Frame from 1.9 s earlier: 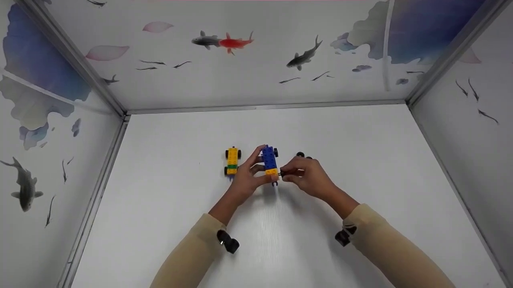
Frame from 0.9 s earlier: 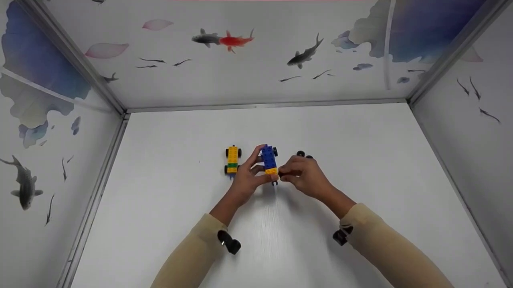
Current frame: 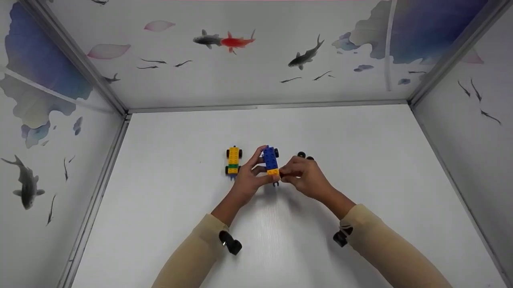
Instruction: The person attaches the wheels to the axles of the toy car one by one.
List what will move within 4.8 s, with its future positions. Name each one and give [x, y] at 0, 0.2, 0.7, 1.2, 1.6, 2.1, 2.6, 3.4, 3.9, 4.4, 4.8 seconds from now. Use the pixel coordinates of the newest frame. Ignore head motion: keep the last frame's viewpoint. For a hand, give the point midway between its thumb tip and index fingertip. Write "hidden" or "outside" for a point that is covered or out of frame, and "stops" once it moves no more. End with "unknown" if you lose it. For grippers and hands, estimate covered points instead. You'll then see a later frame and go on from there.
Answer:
small black wheel: [281, 173] [282, 172] [280, 174] [282, 179] [284, 180] [282, 182] [264, 174] [262, 164] [261, 158] stops
left hand: [276, 160] [276, 160] [275, 158] [277, 159] [277, 159] [276, 161] [259, 153] [261, 149] [271, 154] [275, 158] [277, 161]
right hand: [283, 177] [283, 177] [282, 177] [285, 150] [278, 150] [279, 152] [282, 159] [276, 173] [277, 169] stops

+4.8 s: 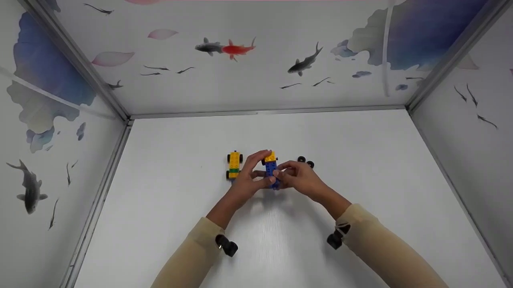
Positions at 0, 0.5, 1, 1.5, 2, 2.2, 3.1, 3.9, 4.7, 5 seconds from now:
small black wheel: [310, 164] [310, 164] [310, 164] [309, 166] [312, 169] [312, 168] [291, 159] [281, 160] stops
left hand: [277, 165] [276, 169] [274, 170] [274, 171] [277, 176] stops
right hand: [278, 172] [282, 169] [306, 168] [312, 170] [315, 172] [314, 170] [293, 161] [284, 161] stops

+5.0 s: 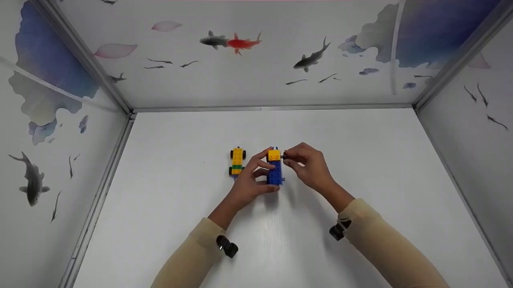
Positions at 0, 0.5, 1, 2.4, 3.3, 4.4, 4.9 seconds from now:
small black wheel: hidden [269, 159] [270, 158] [265, 154] stops
small black wheel: hidden hidden hidden [310, 167] [293, 162] [284, 170] [283, 171]
right hand: [287, 160] [287, 161] [288, 161] [314, 170] [295, 164] [287, 172] [285, 174]

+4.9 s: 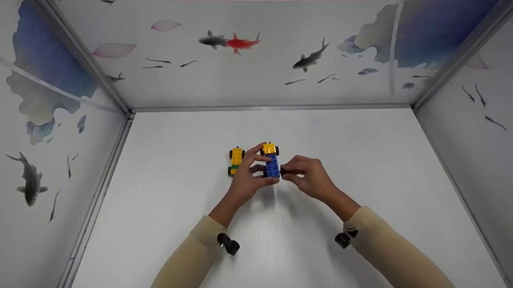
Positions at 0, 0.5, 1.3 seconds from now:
small black wheel: [277, 150] [279, 150] [280, 160]

